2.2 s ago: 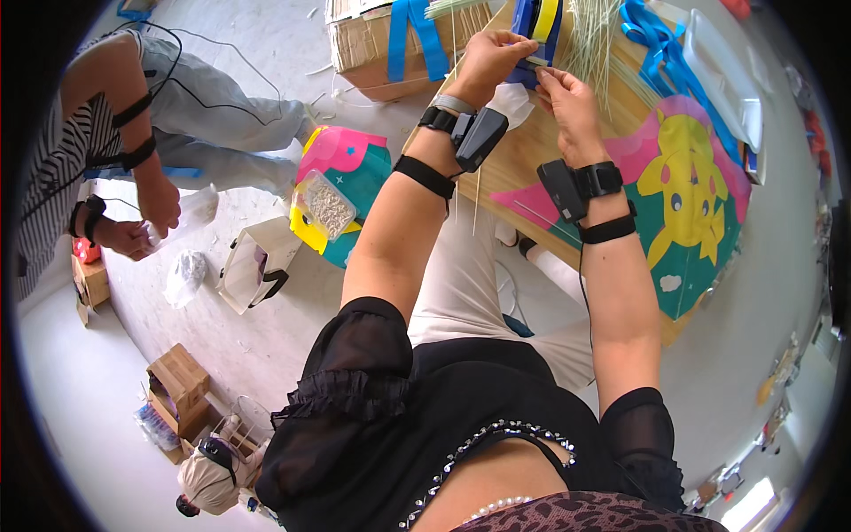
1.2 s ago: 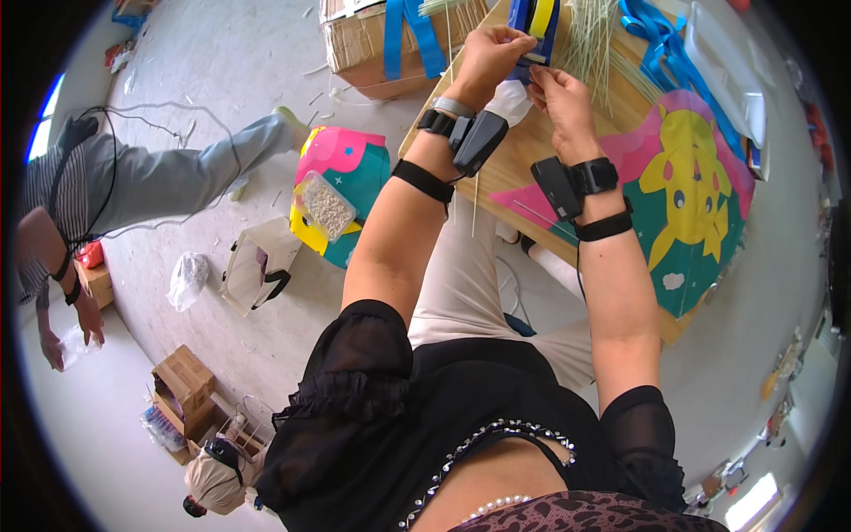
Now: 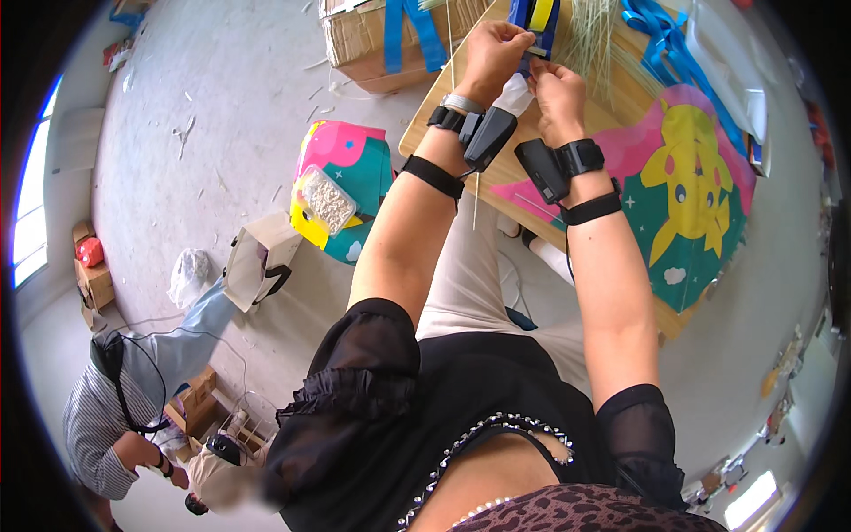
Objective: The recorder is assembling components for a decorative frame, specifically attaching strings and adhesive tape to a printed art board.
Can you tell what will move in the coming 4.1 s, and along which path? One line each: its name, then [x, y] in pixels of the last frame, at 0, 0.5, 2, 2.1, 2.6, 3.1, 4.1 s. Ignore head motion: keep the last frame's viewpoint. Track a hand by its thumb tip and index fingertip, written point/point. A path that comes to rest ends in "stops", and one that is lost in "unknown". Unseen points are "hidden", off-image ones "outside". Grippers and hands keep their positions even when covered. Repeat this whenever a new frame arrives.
small piece of clear tape: [533, 55] [530, 55] [651, 245] [647, 254] [614, 247] [603, 244] [599, 241]
left hand: [532, 38]/[528, 39] [529, 36]/[524, 38] [504, 76]/[500, 62] [528, 137]/[532, 121] [569, 259]/[584, 260] [569, 274]/[584, 274] [570, 273]/[582, 271]
right hand: [530, 55]/[527, 63] [524, 55]/[520, 57] [665, 250]/[652, 245] [660, 260]/[646, 254] [627, 247]/[611, 246] [618, 243]/[601, 245] [614, 241]/[598, 243]

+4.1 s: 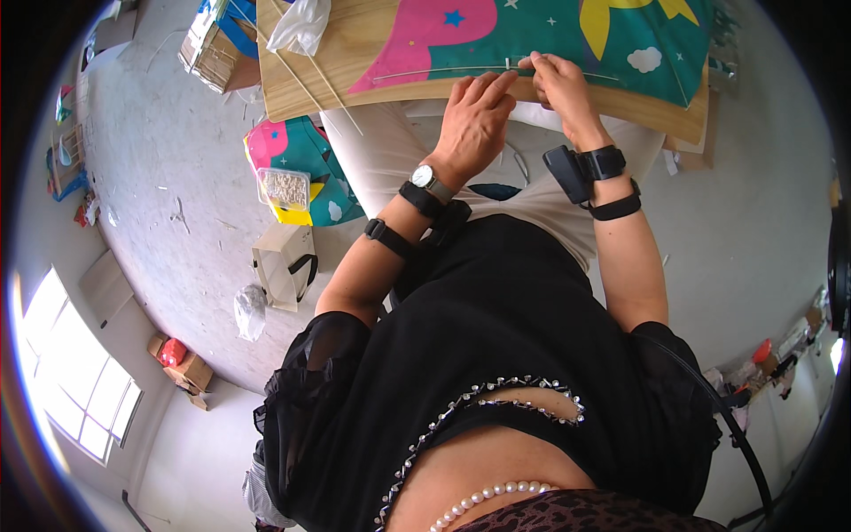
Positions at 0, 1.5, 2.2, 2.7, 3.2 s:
right hand: [533, 54]/[520, 67] [530, 52]/[525, 55] [516, 59]/[528, 20] [518, 56]/[527, 16] [513, 48]/[529, 10]

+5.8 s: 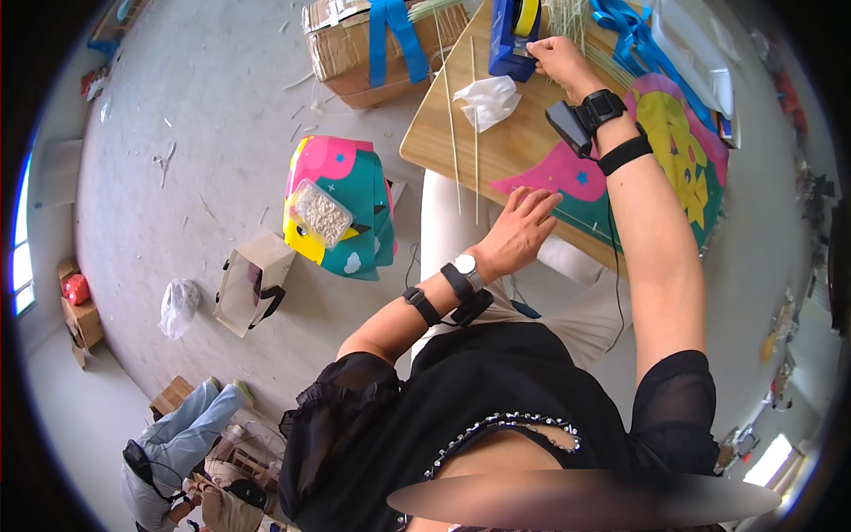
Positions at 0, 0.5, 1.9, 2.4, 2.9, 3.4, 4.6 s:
left hand: [538, 234]/[550, 222] [529, 235]/[541, 222] [510, 200]/[519, 183] [501, 185]/[510, 173] [488, 93]/[492, 80] [503, 44]/[504, 44] [510, 44]/[501, 42]
right hand: [522, 44]/[524, 52] [519, 44]/[521, 54] [521, 63]/[529, 72] [525, 63]/[524, 66] [524, 67]/[521, 71] [520, 65]/[515, 69] [508, 70]/[505, 68]

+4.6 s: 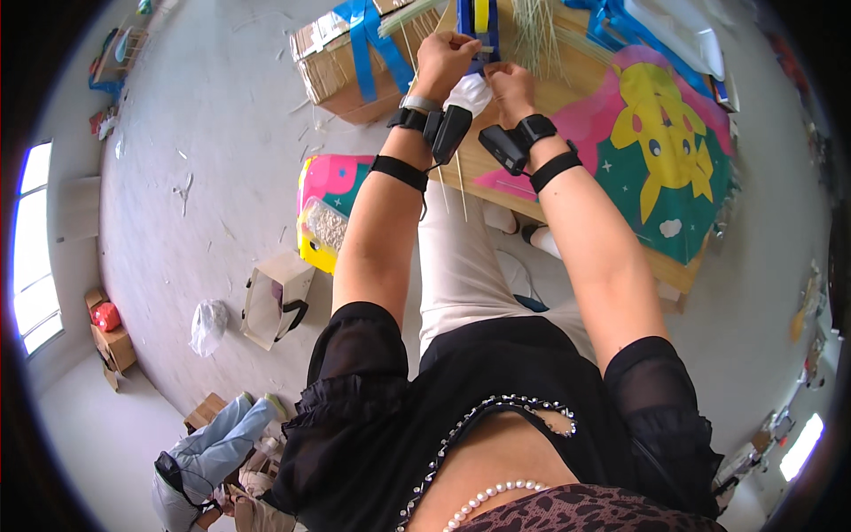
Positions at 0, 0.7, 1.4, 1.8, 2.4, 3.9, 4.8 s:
small piece of clear tape: hidden hidden [485, 54] [491, 81] [587, 129] [586, 208] [583, 207]
left hand: [478, 44]/[471, 43] [480, 41]/[472, 42] [478, 45]/[470, 44] [477, 41]/[469, 41] [523, 96]/[515, 83] [556, 243]/[572, 238] [558, 243]/[571, 238]
right hand: [484, 69]/[482, 68] [500, 70]/[497, 72] [486, 55]/[486, 57] [487, 75]/[490, 81] [611, 130]/[590, 126] [602, 208]/[585, 208] [599, 208]/[582, 205]

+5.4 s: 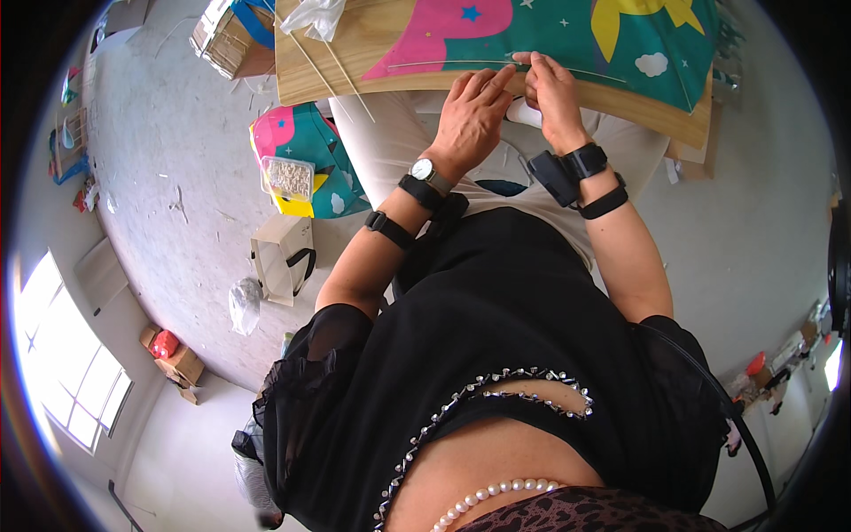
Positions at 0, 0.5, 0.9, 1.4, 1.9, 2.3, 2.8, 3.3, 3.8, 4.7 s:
left hand: [498, 108]/[507, 100] [500, 109]/[505, 100] [495, 110]/[502, 101] [494, 112]/[503, 103] [493, 115]/[501, 104] [491, 110]/[500, 101] [480, 79]/[515, 54] [480, 86]/[512, 60] [486, 84]/[513, 60] [476, 70]/[486, 38]
right hand: [537, 54]/[514, 60] [536, 54]/[514, 60] [536, 53]/[515, 56] [547, 26]/[540, 11] [513, 53]/outside [528, 79]/[524, 61] [513, 105]/[510, 73] [513, 108]/[509, 75] [512, 107]/[509, 74] [523, 113]/[519, 83]

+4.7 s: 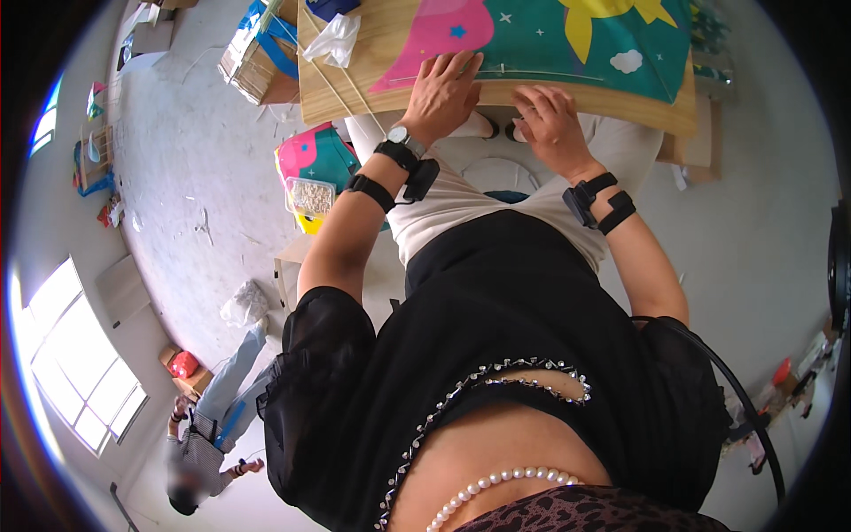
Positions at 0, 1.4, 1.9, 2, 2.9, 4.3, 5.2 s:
pink and teal Pikachu kite sheet: [540, 32] [543, 32] [551, 29] [548, 29] [547, 28] [577, 11] outside
left hand: [474, 86]/[481, 57] [485, 92]/[502, 69] [479, 101]/[488, 70] [475, 105]/[482, 71] [466, 122]/[470, 79] [517, 83]/[520, 93] outside
right hand: [520, 123]/[513, 94] [535, 92]/[513, 66] [535, 94]/[529, 67] [555, 95]/[557, 67] [582, 112]/[596, 80] [601, 128]/[622, 97] [501, 89]/[503, 56]

